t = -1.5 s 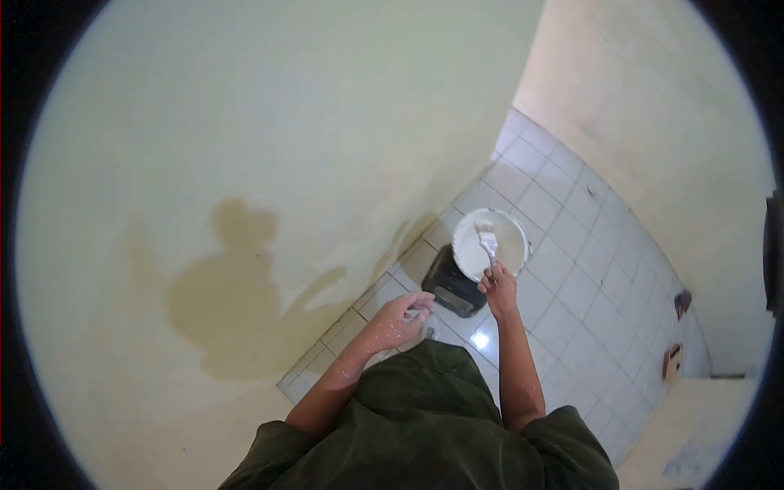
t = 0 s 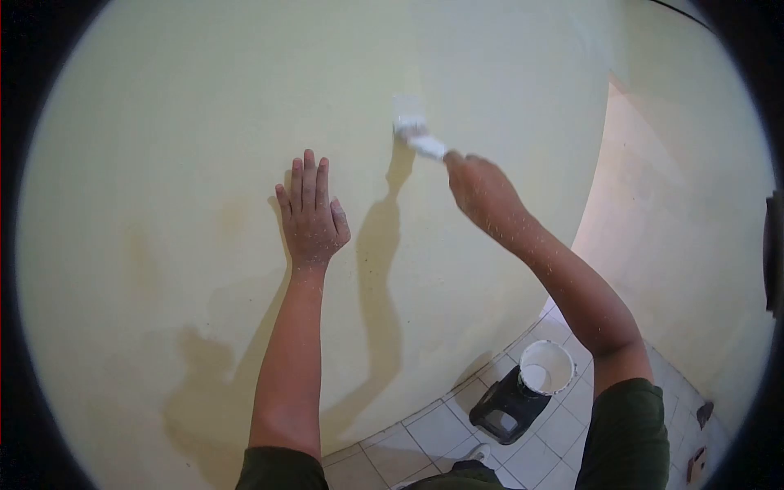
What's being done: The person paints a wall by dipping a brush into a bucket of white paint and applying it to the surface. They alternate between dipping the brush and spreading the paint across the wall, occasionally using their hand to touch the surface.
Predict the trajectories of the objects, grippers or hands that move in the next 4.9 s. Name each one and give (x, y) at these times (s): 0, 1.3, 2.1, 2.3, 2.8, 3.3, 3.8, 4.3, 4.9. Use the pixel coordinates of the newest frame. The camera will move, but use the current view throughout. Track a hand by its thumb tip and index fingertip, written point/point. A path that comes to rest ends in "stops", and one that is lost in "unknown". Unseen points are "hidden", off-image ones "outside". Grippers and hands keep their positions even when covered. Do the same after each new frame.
white paint-covered brush: (425, 145) (431, 140) (447, 87) (435, 160) (446, 219) (425, 137) (438, 265) (425, 98) (428, 243)
left hand: (330, 204)/(324, 161) (332, 205)/(328, 162) (339, 209)/(345, 165) stops
right hand: (453, 173)/(456, 168) (458, 153)/(459, 155) (473, 111)/(477, 113) (457, 177)/(464, 179) (465, 225)/(471, 224) (451, 160)/(455, 161) (455, 264)/(461, 263) (453, 120)/(458, 121) (448, 247)/(453, 236)

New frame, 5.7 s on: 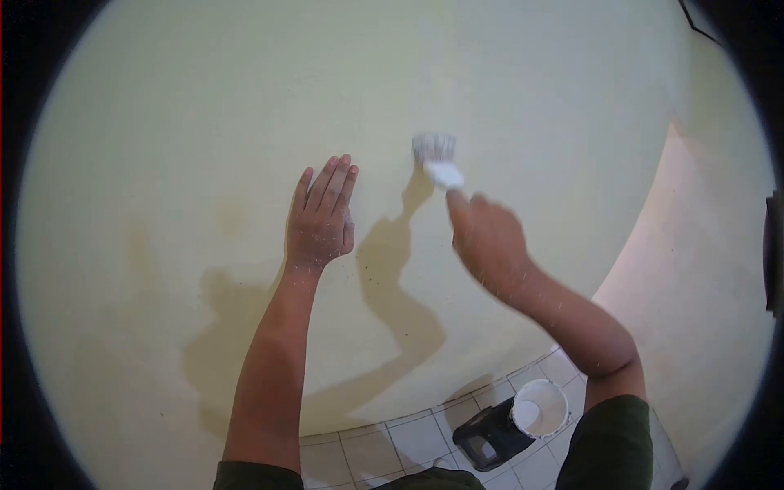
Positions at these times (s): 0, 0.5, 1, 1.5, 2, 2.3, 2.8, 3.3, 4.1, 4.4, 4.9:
white paint-covered brush: (443, 173) (465, 286) (515, 115) (471, 168) (457, 234) (474, 62) (459, 85) (447, 242) (470, 81) (470, 225) (462, 266)
left hand: (337, 209)/(353, 165) (376, 229)/(369, 184) (455, 364)/(436, 319) (468, 373)/(440, 329) (437, 353)/(423, 302) (415, 344)/(401, 289) (398, 332)/(399, 279) (392, 344)/(404, 293) (387, 348)/(397, 297) (388, 345)/(396, 296) unknown
right hand: (462, 217)/(463, 210) (481, 292)/(487, 288) (536, 137)/(542, 139) (499, 208)/(495, 195) (494, 240)/(491, 233) (521, 97)/(526, 93) (498, 122)/(505, 122) (474, 266)/(483, 271) (501, 110)/(511, 119) (489, 250)/(497, 254) (478, 273)/(492, 271)

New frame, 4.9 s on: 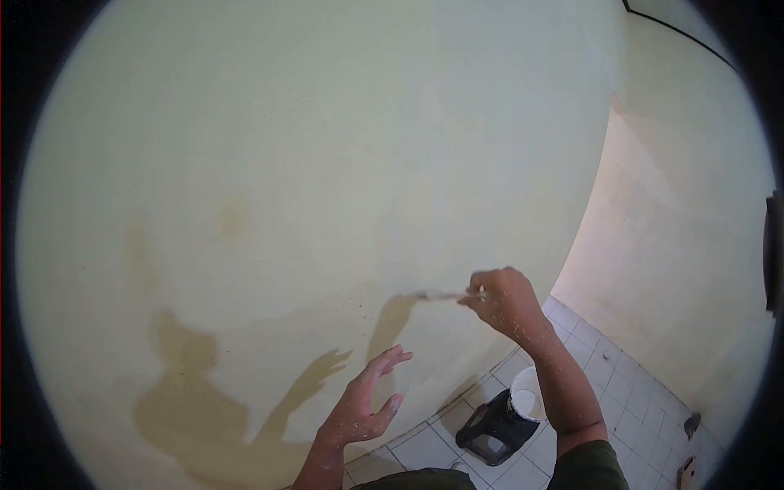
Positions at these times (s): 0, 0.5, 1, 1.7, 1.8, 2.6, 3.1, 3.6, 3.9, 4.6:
white paint-covered brush: (446, 295) (460, 80) (440, 243) (439, 354) (443, 368) (527, 400) (550, 400) (531, 403) (523, 408) (538, 405)
right hand: (465, 300)/(477, 294) (486, 115)/(500, 126) (461, 275)/(464, 274) (451, 371)/(457, 370) (454, 384)/(459, 385) (533, 410)/(532, 415) (553, 405)/(552, 411) (534, 404)/(535, 405) (525, 408)/(526, 409) (539, 407)/(538, 409)

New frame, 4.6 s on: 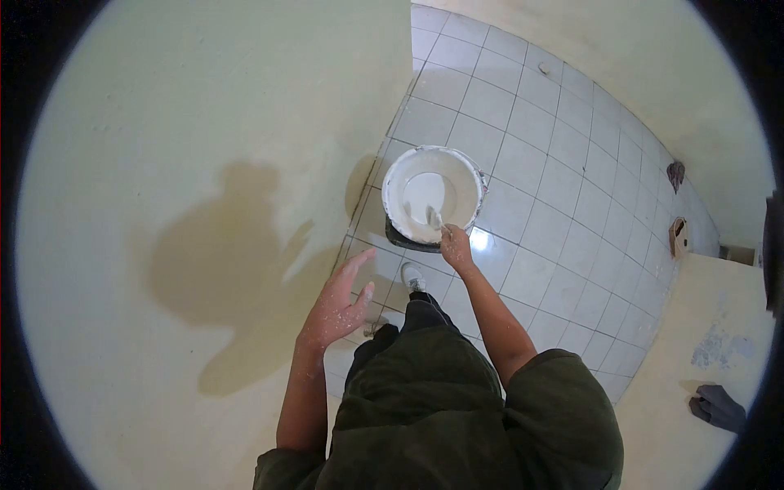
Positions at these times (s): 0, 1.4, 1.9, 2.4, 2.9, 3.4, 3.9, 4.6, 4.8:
white paint-covered brush: (440, 223) (443, 236) (446, 226) (442, 221) (431, 204) (214, 249) hidden hidden hidden
left hand: (368, 288)/(371, 254) (397, 316)/(407, 282) (387, 306)/(406, 265) (383, 307)/(403, 265) (358, 323)/(370, 280) (244, 397)/(219, 367) unknown
right hand: (441, 228)/(443, 227) (448, 239)/(443, 246) (451, 232)/(445, 240) (450, 228)/(443, 234) (446, 221)/(438, 225) (267, 270)/(262, 257) unknown

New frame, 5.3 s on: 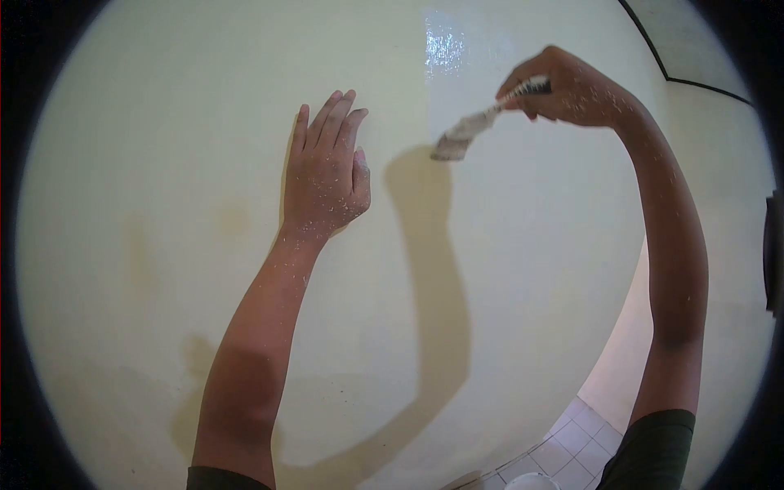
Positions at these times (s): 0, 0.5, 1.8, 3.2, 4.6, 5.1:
white paint-covered brush: (474, 125) (474, 12) (464, 65) (487, 184) (491, 120) (478, 16)
right hand: (504, 103)/(501, 97) (495, 7)/(493, 9) (492, 64)/(489, 58) (522, 167)/(516, 163) (520, 98)/(517, 95) (508, 16)/(511, 25)

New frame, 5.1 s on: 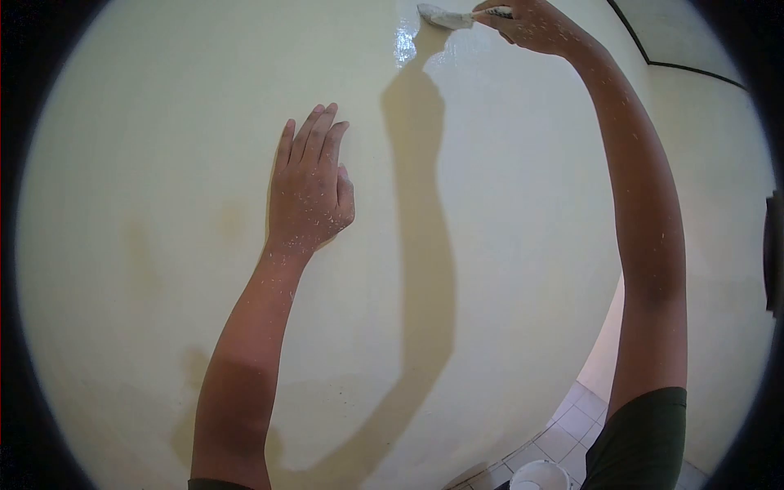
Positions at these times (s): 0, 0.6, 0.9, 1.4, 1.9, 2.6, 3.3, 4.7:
white paint-covered brush: (456, 20) (476, 170) (458, 26) (473, 62) (475, 101) (434, 57) (424, 18) hidden
right hand: (485, 18)/(489, 27) (502, 143)/(501, 144) (492, 10)/(493, 14) (501, 60)/(495, 55) (500, 76)/(499, 74) (472, 55)/(464, 53) outside outside

